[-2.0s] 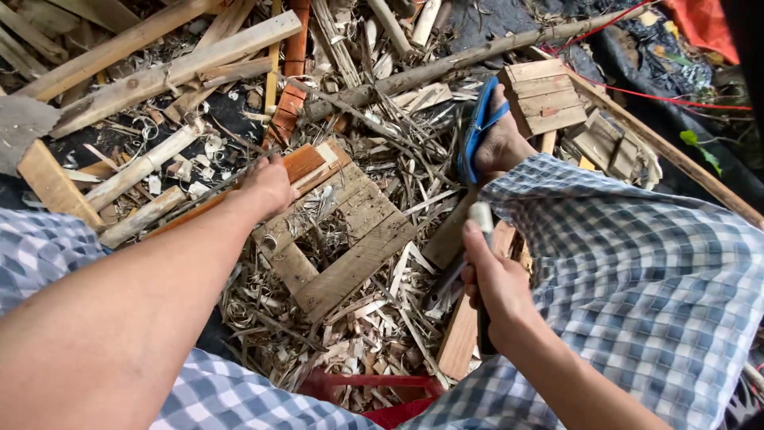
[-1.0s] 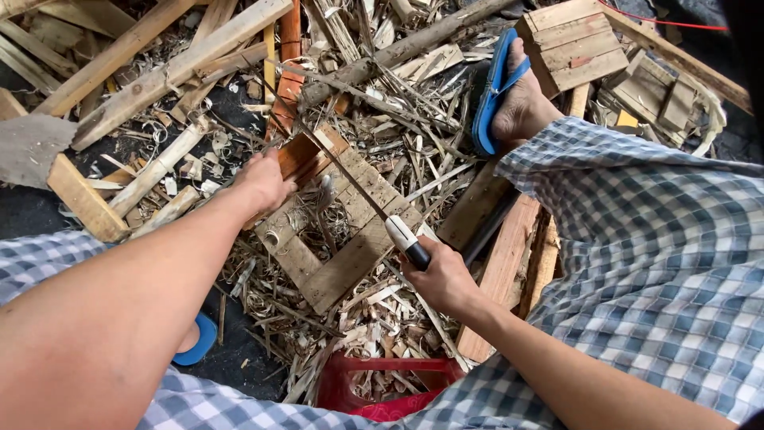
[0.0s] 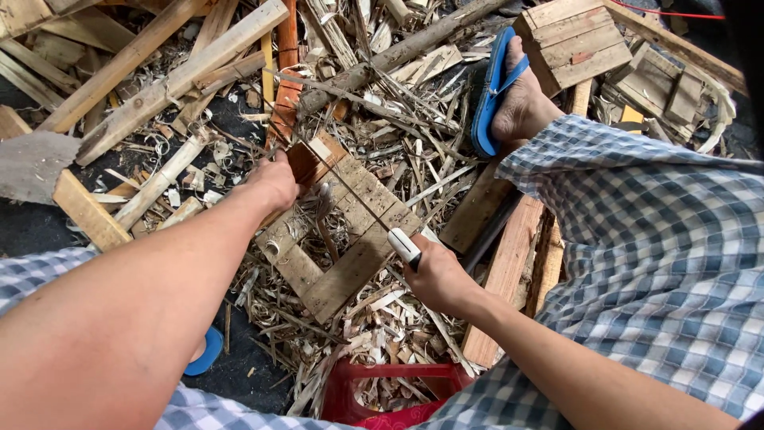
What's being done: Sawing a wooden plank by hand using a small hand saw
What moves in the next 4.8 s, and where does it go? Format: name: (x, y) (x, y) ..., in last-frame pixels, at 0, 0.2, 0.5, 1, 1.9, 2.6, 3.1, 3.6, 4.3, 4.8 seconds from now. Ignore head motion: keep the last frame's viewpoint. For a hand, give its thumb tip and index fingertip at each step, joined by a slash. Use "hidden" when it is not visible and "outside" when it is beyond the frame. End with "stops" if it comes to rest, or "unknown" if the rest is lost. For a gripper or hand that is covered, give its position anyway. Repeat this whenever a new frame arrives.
hand saw with black and white handle: (375, 216) (381, 224) (346, 187) (351, 195) (386, 224) (376, 226) (362, 203) (333, 172) (386, 225) (347, 196)
left hand: (300, 192)/(274, 155) (298, 191)/(276, 158) (294, 184)/(278, 155) (298, 192)/(275, 161) (299, 192)/(276, 164) (299, 199)/(276, 164) (297, 187)/(275, 163) (273, 161)/(273, 176) (295, 190)/(280, 168) (297, 198)/(280, 182)
right hand: (403, 276)/(403, 267) (409, 289)/(409, 278) (371, 239)/(376, 232) (382, 251)/(383, 239) (411, 255)/(415, 266) (401, 282)/(403, 270) (393, 264)/(392, 252) (364, 226)/(365, 219) (420, 291)/(415, 277) (375, 257)/(376, 245)

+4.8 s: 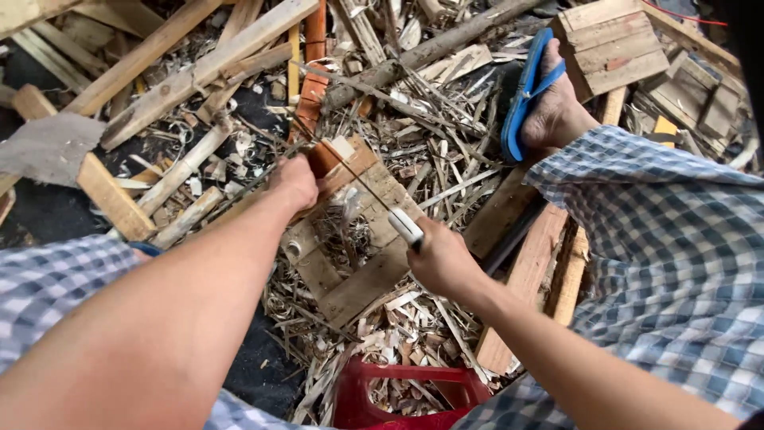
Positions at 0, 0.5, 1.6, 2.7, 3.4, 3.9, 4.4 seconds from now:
hand saw with black and white handle: (377, 199) (405, 230) (412, 231) (413, 241) (422, 259) (419, 254) (429, 262)
left hand: (320, 196)/(303, 178) (324, 195)/(304, 172) (322, 192)/(305, 171) (289, 183)/(304, 150) (305, 184)/(294, 162) (296, 158)/(281, 142) (309, 196)/(296, 161)
right hand: (403, 264)/(404, 251) (435, 305)/(436, 297) (437, 300)/(438, 290) (448, 303)/(437, 289) (452, 318)/(450, 319) (449, 311)/(445, 308) (457, 326)/(453, 314)

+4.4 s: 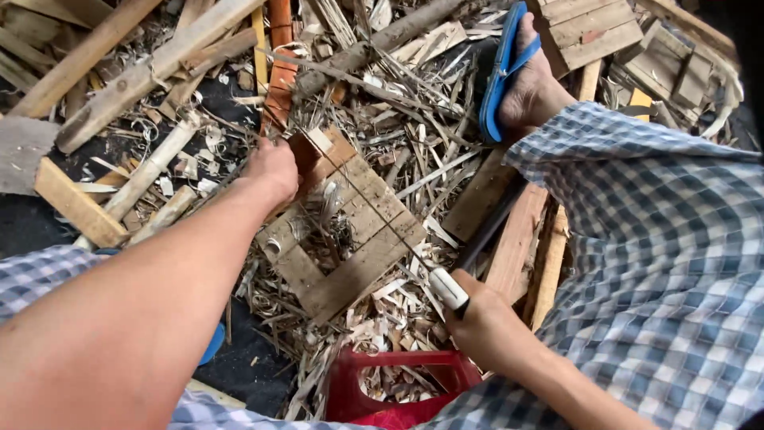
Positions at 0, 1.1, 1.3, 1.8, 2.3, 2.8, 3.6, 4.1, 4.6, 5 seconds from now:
hand saw with black and white handle: (413, 252) (391, 235) (344, 187) (344, 186) (352, 193) (355, 187) (403, 241) (403, 247) (403, 247) (348, 190)
left hand: (286, 191)/(270, 154) (276, 173)/(260, 136) (273, 179)/(283, 162) (290, 185)/(273, 164) (286, 181)/(274, 154) (290, 190)/(273, 161) (280, 181)/(277, 148) (275, 188)/(275, 145) (300, 190)/(275, 153) (299, 188)/(277, 154)
right hand: (445, 316)/(441, 303) (434, 295)/(420, 283) (383, 243)/(372, 224) (371, 249)/(371, 236) (380, 249)/(381, 238) (375, 244)/(381, 222) (436, 299)/(419, 252) (427, 303)/(415, 257) (427, 300)/(412, 262) (383, 245)/(369, 197)

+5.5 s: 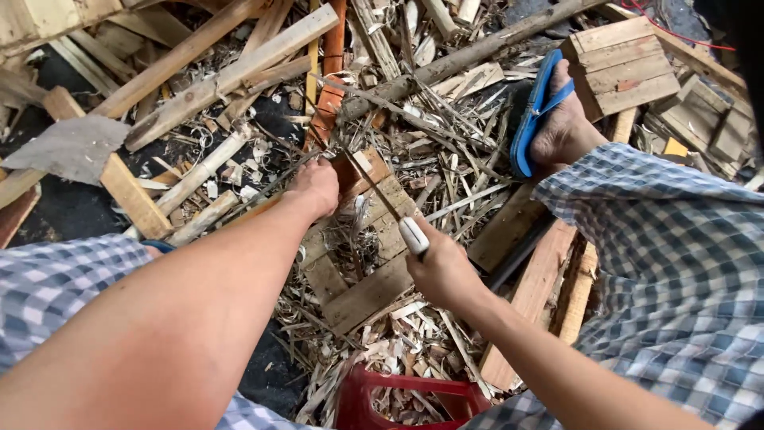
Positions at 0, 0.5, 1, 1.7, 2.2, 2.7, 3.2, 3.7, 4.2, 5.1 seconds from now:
hand saw with black and white handle: (389, 207) (387, 205) (388, 210) (432, 261) (429, 253) (429, 260) (427, 254) (397, 194) (418, 236) (415, 244)
orange-brown wooden plank: (341, 174) (340, 173) (341, 176) (280, 202) (280, 201) (276, 202) (278, 203) (276, 202) (282, 197) (340, 177)
left hand: (338, 200)/(319, 167) (331, 199)/(316, 171) (331, 204)/(316, 167) (312, 202)/(318, 162) (316, 203)/(319, 164) (325, 199)/(316, 175) (330, 199)/(319, 172) (338, 205)/(323, 181) (333, 202)/(325, 163) (336, 203)/(331, 182)
right hand: (415, 261)/(411, 217) (414, 255)/(403, 218) (415, 267)/(404, 229) (453, 317)/(440, 282) (451, 309)/(436, 283) (445, 320)/(430, 275) (439, 315)/(428, 271) (403, 250)/(398, 216) (429, 307)/(433, 265) (431, 310)/(443, 260)

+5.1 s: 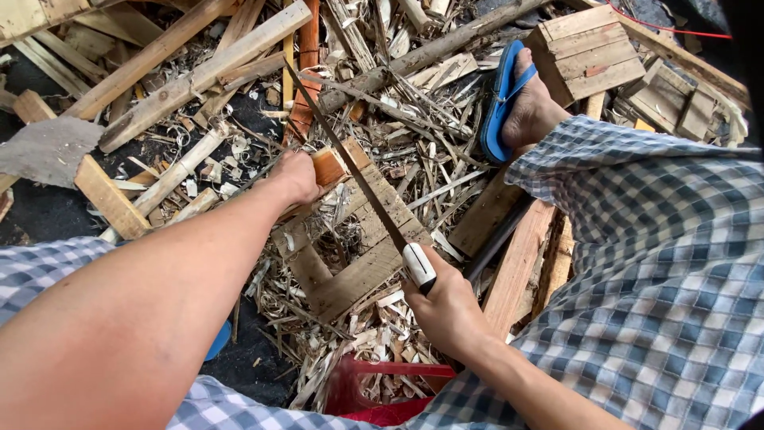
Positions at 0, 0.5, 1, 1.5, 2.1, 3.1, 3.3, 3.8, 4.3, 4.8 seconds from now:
hand saw with black and white handle: (392, 227) (412, 215) (403, 239) (404, 231) (407, 243) (365, 200) (400, 237) (394, 233) (400, 247) (403, 249)
orange-brown wooden plank: (319, 170) (318, 170) (262, 190) (319, 164) (318, 164) (259, 195) (260, 194) (257, 195) (319, 165) (307, 176)
left hand: (315, 195)/(310, 175) (327, 194)/(304, 167) (317, 194)/(294, 165) (294, 196)/(298, 153) (289, 191)/(292, 157) (309, 184)/(294, 161) (306, 182)/(294, 160) (304, 188)/(295, 162) (294, 189)/(296, 154) (317, 183)/(286, 144)
right hand: (408, 290)/(420, 242) (419, 278)/(420, 239) (423, 299)/(412, 261) (426, 279)/(419, 249) (432, 297)/(416, 255) (381, 248)/(371, 216) (411, 284)/(400, 246) (409, 285)/(396, 249) (421, 303)/(409, 258) (425, 307)/(411, 269)

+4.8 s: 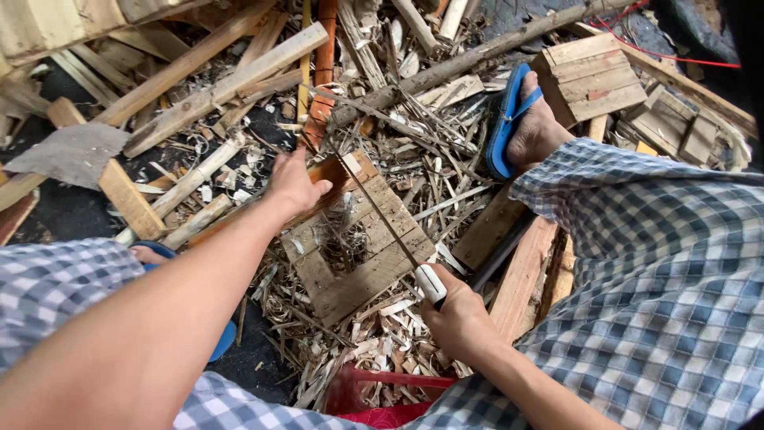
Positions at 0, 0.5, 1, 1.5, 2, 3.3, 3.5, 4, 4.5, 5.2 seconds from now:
orange-brown wooden plank: (318, 179) (271, 214) (267, 211) (265, 214) (265, 214) (270, 208) (271, 208) (277, 203) (273, 206) (274, 208)
left hand: (327, 186)/(300, 149) (187, 249)/(177, 251) (209, 257)/(192, 269) (210, 268)/(196, 274) (211, 265)/(190, 266) (210, 254)/(200, 262) (209, 255)/(200, 263) (172, 268)/(206, 266) (156, 275)/(193, 259) (175, 233)/(186, 230)
right hand: (425, 306)/(413, 269) (432, 313)/(424, 270) (425, 317)/(426, 267) (426, 315)/(430, 267) (426, 317)/(430, 268) (420, 316)/(415, 281) stops

